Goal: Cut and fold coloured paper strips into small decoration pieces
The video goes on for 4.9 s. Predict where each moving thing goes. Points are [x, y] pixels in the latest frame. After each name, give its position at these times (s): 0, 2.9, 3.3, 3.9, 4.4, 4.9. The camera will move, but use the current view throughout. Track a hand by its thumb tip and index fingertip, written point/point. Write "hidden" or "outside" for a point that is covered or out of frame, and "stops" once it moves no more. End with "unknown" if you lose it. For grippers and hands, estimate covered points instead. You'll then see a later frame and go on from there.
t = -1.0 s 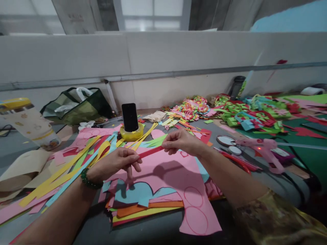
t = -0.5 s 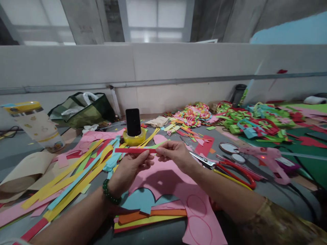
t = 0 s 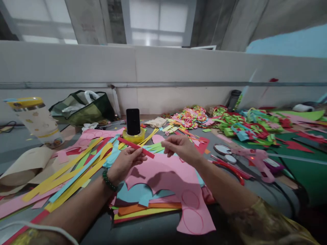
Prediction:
red paper strips: [136, 148] [110, 154] [108, 156] [104, 156] [99, 158] [122, 157]
large scissors with red and yellow handles: [215, 163] [192, 186] [192, 185] [190, 185] [205, 169] [211, 172]
left hand: [145, 148]/[145, 155] [147, 152]/[150, 157] [147, 153]/[150, 157] [145, 152]/[148, 158] [141, 154]/[145, 156] [146, 160]/[145, 163]
right hand: [160, 144]/[163, 150] [187, 189]/[178, 189] [184, 189]/[183, 191] [177, 190]/[186, 196] [202, 167]/[209, 171] [219, 176]/[216, 171]

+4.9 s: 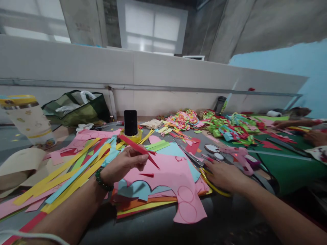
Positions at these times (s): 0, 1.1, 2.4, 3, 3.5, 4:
red paper strips: [138, 148] [150, 151] [152, 153] [161, 149] [166, 147] [166, 147]
large scissors with red and yellow handles: [203, 168] [210, 164] stops
left hand: [148, 156]/[147, 160] [145, 170]/[145, 171] [152, 154]/[152, 163] [141, 148]/[139, 148] [140, 187]/[145, 181] [116, 230]/[123, 209]
right hand: [210, 171]/[207, 167] [144, 145]/[143, 141] [152, 143]/[152, 136] [165, 142]/[166, 138] [173, 128]/[171, 125] [151, 170]/[151, 169]

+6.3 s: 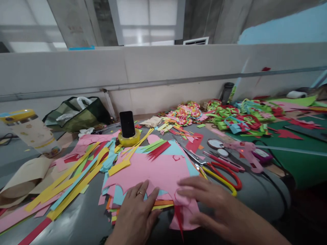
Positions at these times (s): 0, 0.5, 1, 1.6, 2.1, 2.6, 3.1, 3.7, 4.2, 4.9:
pale yellow paper strips: [162, 127] [162, 127] [162, 127] [162, 127] [161, 127] [160, 120] [148, 149] [141, 150] [140, 158] [144, 163]
long red triangular paper scrap: [179, 218] [180, 213] [176, 163] [173, 132] hidden hidden hidden hidden hidden hidden
left hand: [154, 208]/[159, 189] [156, 208]/[159, 187] [157, 208]/[159, 188] [159, 163]/[158, 171] [160, 174]/[160, 181] [153, 157]/[155, 159] [141, 146]/[143, 147] [140, 146]/[141, 145] [145, 150]/[147, 153] [145, 152]/[153, 171]
right hand: [192, 227]/[177, 203] [180, 209]/[172, 194] unknown

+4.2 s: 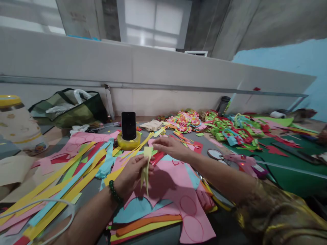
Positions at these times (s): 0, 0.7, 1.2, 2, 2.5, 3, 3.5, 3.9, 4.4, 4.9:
pale yellow paper strips: [146, 167] [150, 173] [154, 179] [156, 183] [154, 183] [153, 182] [158, 157] [152, 156] [160, 167] [161, 169]
left hand: [150, 157]/[151, 160] [149, 160]/[158, 181] [156, 173]/[163, 188] [162, 181]/[160, 188] [160, 178]/[158, 186] [161, 178]/[157, 185] [154, 161]/[152, 162] [152, 156]/[155, 159] [158, 163]/[159, 171] [157, 162]/[157, 171]
right hand: [151, 150]/[151, 151] [164, 164]/[163, 164] [165, 166]/[162, 166] [166, 164]/[160, 167] [162, 170]/[161, 168] [162, 169]/[161, 168] [167, 154]/[168, 157] [161, 160]/[160, 164] [158, 168]/[160, 177] [158, 168]/[161, 178]

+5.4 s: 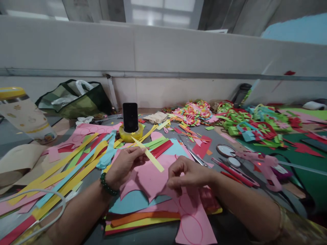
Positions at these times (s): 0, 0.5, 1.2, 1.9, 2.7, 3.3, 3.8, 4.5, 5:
pale yellow paper strips: [150, 156] [156, 164] [155, 159] [154, 159] [154, 158] [154, 159] [155, 159] [157, 161] [154, 159]
left hand: [149, 149]/[149, 155] [160, 162]/[160, 168] [160, 161]/[160, 171] [156, 159]/[157, 168] [154, 158]/[156, 166] [155, 159]/[154, 170] [156, 159]/[154, 171] [163, 169]/[165, 164] [158, 161]/[158, 167]
right hand: [166, 182]/[171, 188] [162, 175]/[158, 175] [157, 166]/[161, 172] [157, 167]/[163, 161] [161, 170]/[161, 160] [158, 165]/[161, 167] [160, 166]/[162, 157] [165, 167]/[154, 157] [157, 165]/[158, 173]

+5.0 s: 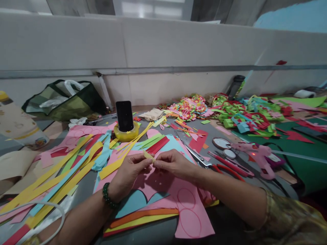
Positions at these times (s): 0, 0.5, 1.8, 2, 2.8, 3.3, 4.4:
large scissors with red and yellow handles: [212, 167] [212, 167] [253, 168] [242, 173] [196, 191] [196, 191] [201, 192]
left hand: [153, 159]/[154, 164] [153, 158]/[151, 164] [153, 157]/[151, 162] [149, 154]/[148, 159] [151, 155]/[151, 160] [150, 156]/[151, 159] [152, 158]/[154, 161]
right hand: [153, 163]/[155, 171] [153, 162]/[155, 170] [236, 169]/[230, 150] unknown

